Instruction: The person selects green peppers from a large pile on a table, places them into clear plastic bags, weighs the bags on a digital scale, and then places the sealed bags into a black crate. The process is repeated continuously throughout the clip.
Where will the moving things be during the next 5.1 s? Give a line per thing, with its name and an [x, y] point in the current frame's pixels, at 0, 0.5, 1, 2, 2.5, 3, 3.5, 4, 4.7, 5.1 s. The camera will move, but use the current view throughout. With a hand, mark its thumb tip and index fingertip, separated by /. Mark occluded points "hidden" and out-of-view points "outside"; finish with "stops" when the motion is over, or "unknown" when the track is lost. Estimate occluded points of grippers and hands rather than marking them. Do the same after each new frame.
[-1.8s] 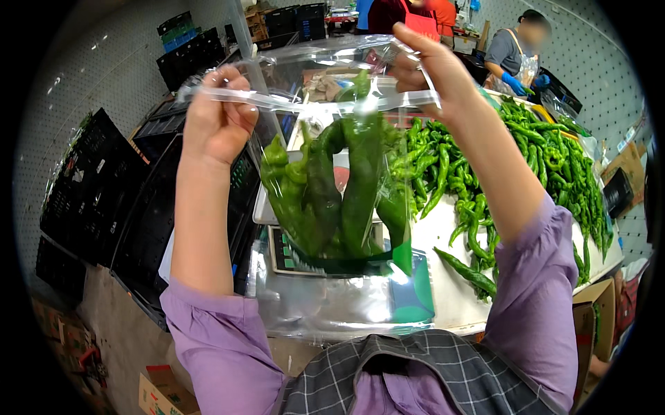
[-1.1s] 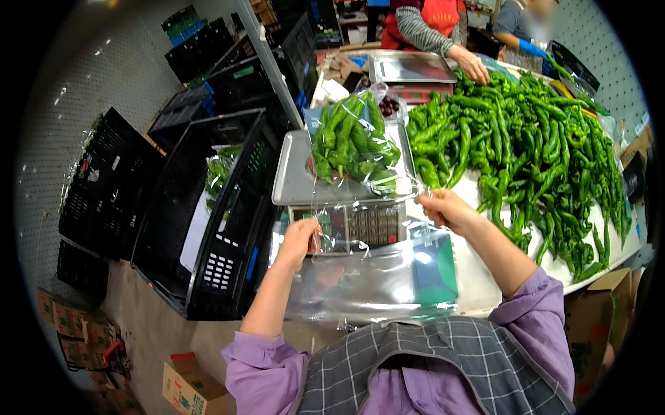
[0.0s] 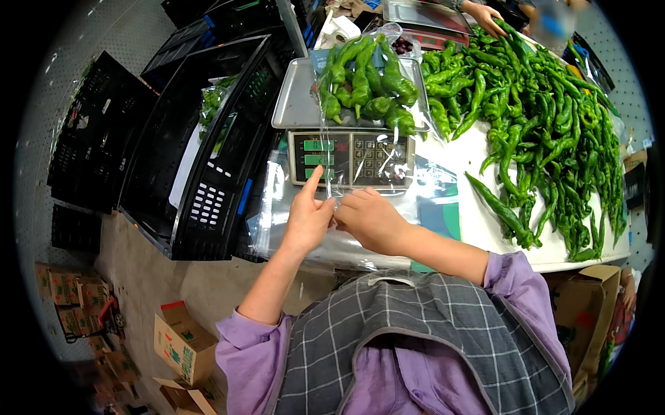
filled clear bag of green peppers: [366, 104] [359, 104] [368, 99] [240, 27] [158, 100] [221, 150] [216, 126] [217, 124] [224, 111] [224, 111]
clear plastic bag with teal label: [400, 213] [400, 213] [400, 213] [400, 213] [400, 213] [400, 213] [400, 213] [400, 213] [436, 190] [502, 170]
thin white adhesive backing strip: [336, 202] hidden hidden hidden hidden hidden [498, 311] hidden hidden hidden
left hand: [330, 199]/[314, 168] [292, 202]/[278, 179] [311, 118]/[314, 135] outside/[235, 1] [111, 94]/[118, 95] [188, 157]/[199, 158] [207, 139]/[197, 141] [239, 69]/[233, 45] [274, 199]/[275, 193] [338, 183]/[366, 177]
right hand: [343, 233]/[348, 226] [580, 161]/[581, 161] [424, 103]/[427, 121] [402, 25]/[388, 29] [421, 108]/[416, 113] [429, 124]/[425, 128] [512, 274]/[506, 273] [466, 255]/[472, 245] [494, 173]/[500, 170] [574, 218]/[576, 206]

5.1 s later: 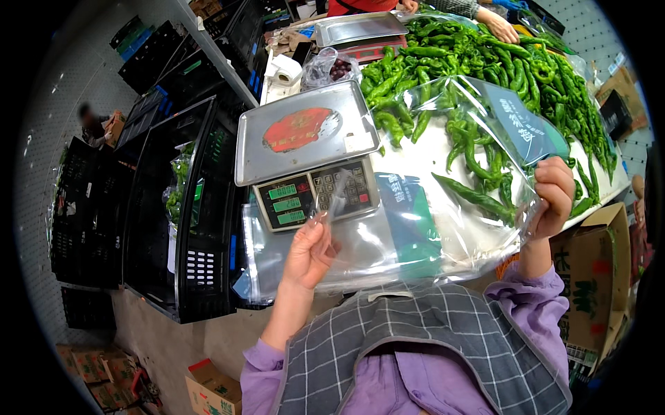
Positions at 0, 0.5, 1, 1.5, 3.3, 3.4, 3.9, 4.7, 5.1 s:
clear plastic bag with teal label: [442, 176] [451, 173] [450, 172] [432, 157] [400, 176] [396, 175] [453, 185] [439, 209] [410, 216]
long straight green pepper: [476, 197] [476, 197] [476, 197] [476, 197] [472, 201] [488, 198] [480, 251] [466, 253] [427, 242]
left hand: [302, 226]/[326, 213] [308, 188]/[309, 173] [376, 184]/[370, 195] [374, 205]/[376, 181] [392, 219]/[399, 203] [400, 213]/[404, 197] [451, 227]/[457, 197] [443, 277]/[460, 250] [458, 276]/[465, 259]
right hand: [537, 198]/[538, 182] [544, 190]/[550, 192] [416, 206]/[418, 188] [418, 204]/[417, 198] [493, 217]/[496, 197] [508, 227]/[506, 207] [495, 269]/[491, 252] [467, 283]/[471, 264] [448, 269]/[446, 250]

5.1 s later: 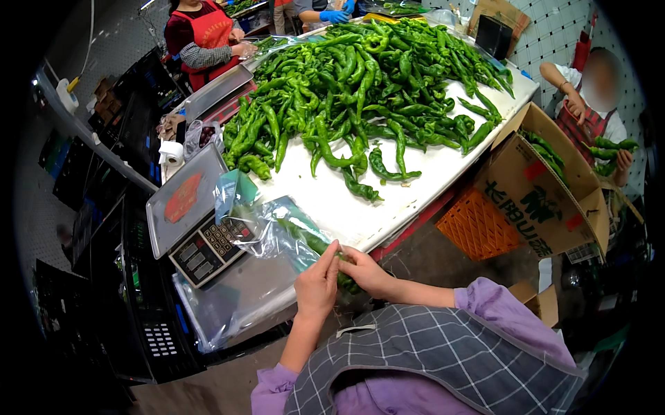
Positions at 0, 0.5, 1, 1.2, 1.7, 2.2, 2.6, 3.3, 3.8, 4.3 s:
clear plastic bag with teal label: [286, 230] [322, 192] [306, 185] [303, 196] [312, 200] [312, 196] [315, 199] [312, 195] [319, 202] [316, 204]
long straight green pepper: [315, 245] [332, 201] [299, 209] [295, 207] [314, 199] stops
smooth tapered green pepper: hidden hidden hidden hidden hidden hidden [381, 111] [414, 215] [302, 206] [308, 220]
light green wavy pepper: hidden hidden hidden hidden hidden hidden hidden [324, 161] [324, 161] [317, 145]
left hand: [341, 262]/[339, 244] [362, 237]/[358, 220] [338, 240]/[329, 230] [344, 249]/[337, 235] [340, 245]/[336, 235] [340, 254]/[338, 243] [344, 255]/[343, 245] [337, 233]/[333, 224] [354, 249]/[351, 238] [347, 262]/[343, 252]
right hand: [341, 260]/[336, 245] [350, 227]/[350, 213] [323, 232]/[318, 222] [317, 226]/[312, 216] [352, 248]/[335, 240] [349, 81]/[339, 74] [341, 151]/[338, 137] [444, 208]/[427, 214] [314, 238]/[311, 222] [317, 187]/[311, 163]

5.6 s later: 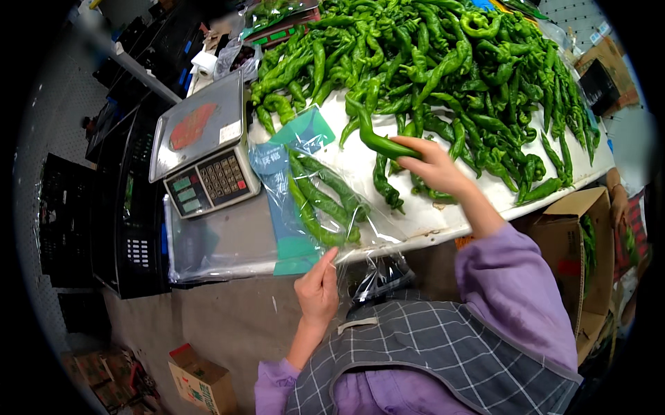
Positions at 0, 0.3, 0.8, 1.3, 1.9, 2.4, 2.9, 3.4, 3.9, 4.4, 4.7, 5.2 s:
curved green pepper: [379, 142] [407, 280] [322, 205] [322, 205] hidden hidden hidden hidden hidden hidden hidden hidden
dark hooked green pepper: [422, 187] [422, 187] [422, 187] [498, 217] [330, 241] [315, 203] [306, 185] [328, 218] hidden hidden hidden hidden
dark wrinkled green pepper: [383, 185] [383, 185] [383, 185] [383, 185] [383, 185] [383, 185] [383, 185] [389, 176] [413, 271] [348, 201] [348, 201] hidden
left hand: [330, 263]/[332, 249] [336, 251]/[337, 238] [342, 262]/[341, 248] [338, 251]/[341, 239] [323, 256]/[325, 242] [336, 263]/[330, 246] [354, 273]/[353, 255] [343, 270]/[343, 254] [345, 251]/[347, 237] [342, 273]/[344, 263] [354, 271]/[355, 257] [362, 253]/[358, 250]
right hand: [411, 169]/[402, 146] [449, 292]/[431, 265] [412, 213]/[409, 213] [480, 246]/[475, 216] [355, 261]/[338, 239] [338, 235]/[327, 222] [326, 201]/[317, 179] [389, 194]/[392, 172] [441, 286]/[429, 264] [366, 271]/[350, 257] [450, 168]/[447, 158] [461, 224]/[448, 205]

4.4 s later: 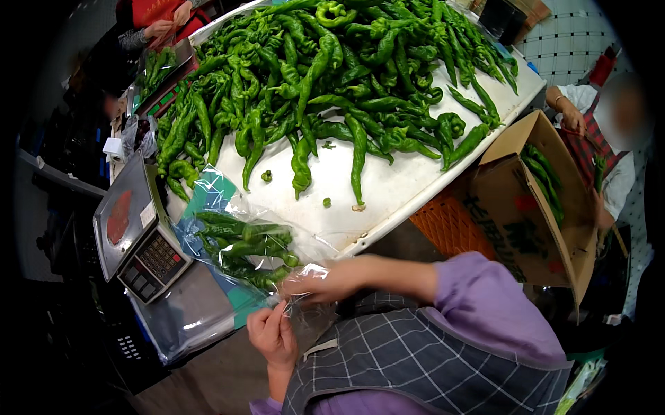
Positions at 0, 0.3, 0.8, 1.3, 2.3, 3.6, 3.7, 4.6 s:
clear plastic bag with teal label: [247, 247] [248, 250] [237, 253] [233, 260] [256, 241] [233, 261] [229, 263] [228, 266]
slender green pepper: hidden hidden [353, 212] [239, 276] [232, 260] stops
twisted green pepper: hidden hidden hidden hidden hidden [354, 245] [366, 277] [358, 285]
left hand: [283, 313]/[280, 303] [294, 307]/[287, 295] [289, 290]/[285, 288] [290, 298]/[285, 295] [270, 292]/[271, 290] [282, 296]/[279, 294] [279, 289]/[276, 286] [291, 283]/[287, 278]
right hand: [308, 300]/[288, 293] [354, 168]/[346, 160] [370, 227]/[351, 213] [259, 286]/[250, 261] [338, 206]/[329, 197] [390, 243]/[377, 223] [411, 267]/[394, 250] [394, 282]/[381, 267]

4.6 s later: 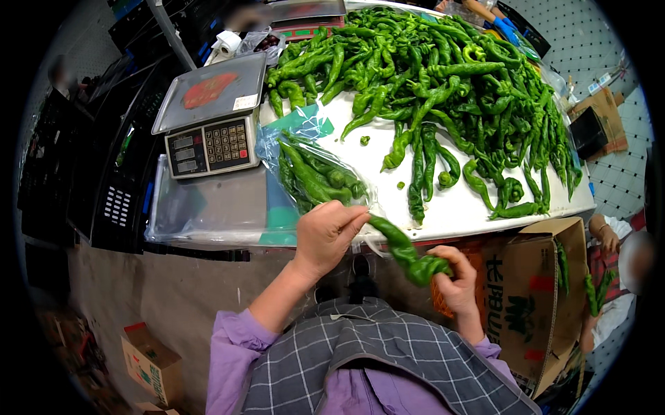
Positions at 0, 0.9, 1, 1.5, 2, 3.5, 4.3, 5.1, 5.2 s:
clear plastic bag with teal label: [320, 174] [320, 161] [321, 161] [331, 156] [345, 166] [331, 162] [336, 164] [341, 166] [342, 165]
twisted green pepper: [407, 257] [340, 163] [339, 163] [341, 159] hidden hidden hidden hidden hidden
long dark green pepper: [417, 185] [417, 185] [417, 185] [417, 185] [416, 182] [354, 192] [374, 200] [357, 175] [357, 173]
left hand: [366, 219]/[364, 215] [384, 219]/[386, 207] [385, 220]/[386, 209] [383, 214]/[384, 203] [379, 225]/[380, 216] [401, 227]/[406, 212] [415, 228]/[418, 212] [300, 146]/[290, 129] [295, 142]/[282, 127]
right hand: [433, 273]/[433, 252] [361, 190]/[354, 169] [356, 187]/[350, 167] [362, 201]/[353, 173] [414, 209]/[420, 184] [388, 234]/[389, 208] [400, 209]/[382, 199] [398, 178]/[386, 158] [398, 177]/[387, 157]

